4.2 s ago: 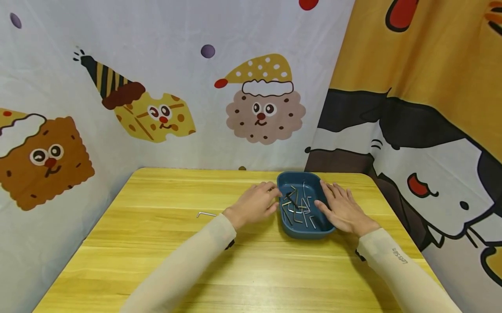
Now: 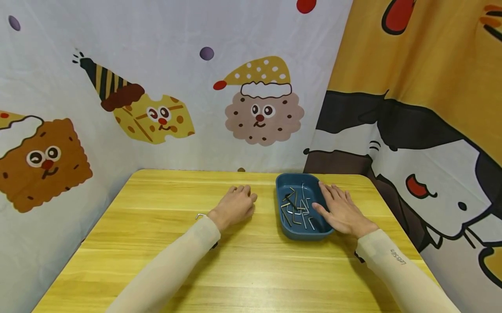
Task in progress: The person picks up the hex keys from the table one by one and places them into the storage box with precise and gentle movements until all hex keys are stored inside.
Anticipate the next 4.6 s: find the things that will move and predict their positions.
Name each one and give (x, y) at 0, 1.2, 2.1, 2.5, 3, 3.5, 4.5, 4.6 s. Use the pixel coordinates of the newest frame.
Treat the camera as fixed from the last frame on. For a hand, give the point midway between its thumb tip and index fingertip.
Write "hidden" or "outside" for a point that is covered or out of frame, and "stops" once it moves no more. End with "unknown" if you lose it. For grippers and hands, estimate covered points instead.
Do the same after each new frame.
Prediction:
small silver hex key: hidden (278, 200) (304, 200) hidden hidden hidden hidden hidden
left hand: (255, 205) (281, 200) (306, 203) (313, 207) (305, 207) (282, 204) (221, 214) (213, 215)

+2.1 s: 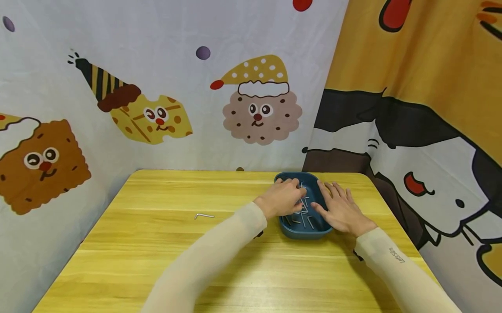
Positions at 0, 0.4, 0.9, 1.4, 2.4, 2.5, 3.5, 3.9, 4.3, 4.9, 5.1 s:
left hand: (304, 202) (311, 206) (304, 206) (280, 203) (219, 214) (212, 215) (205, 224) (208, 222) (215, 219) stops

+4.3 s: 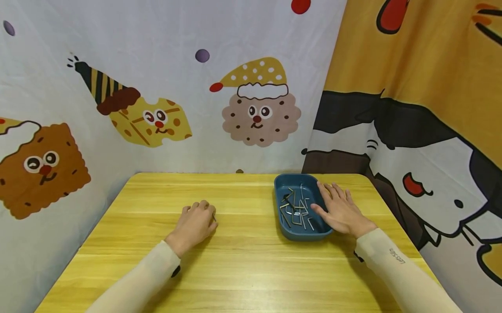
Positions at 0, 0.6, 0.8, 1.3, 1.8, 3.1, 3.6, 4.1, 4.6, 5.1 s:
small silver hex key: (213, 217) (213, 216) (212, 214) (212, 213) (212, 214) hidden (220, 209) (232, 203) (245, 199) (260, 195)
left hand: (215, 220) (214, 218) (213, 218) (212, 217) (211, 217) (211, 214) (219, 208) (233, 201) (246, 198) (261, 193)

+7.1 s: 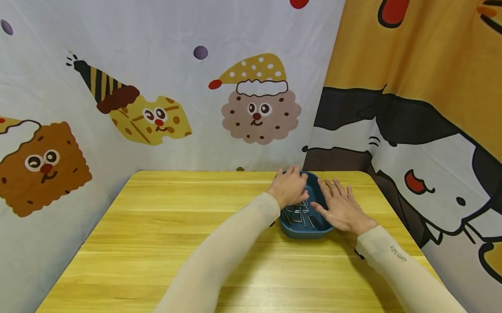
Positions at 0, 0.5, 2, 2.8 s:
left hand: (308, 185) (311, 187) (293, 190) (266, 193)

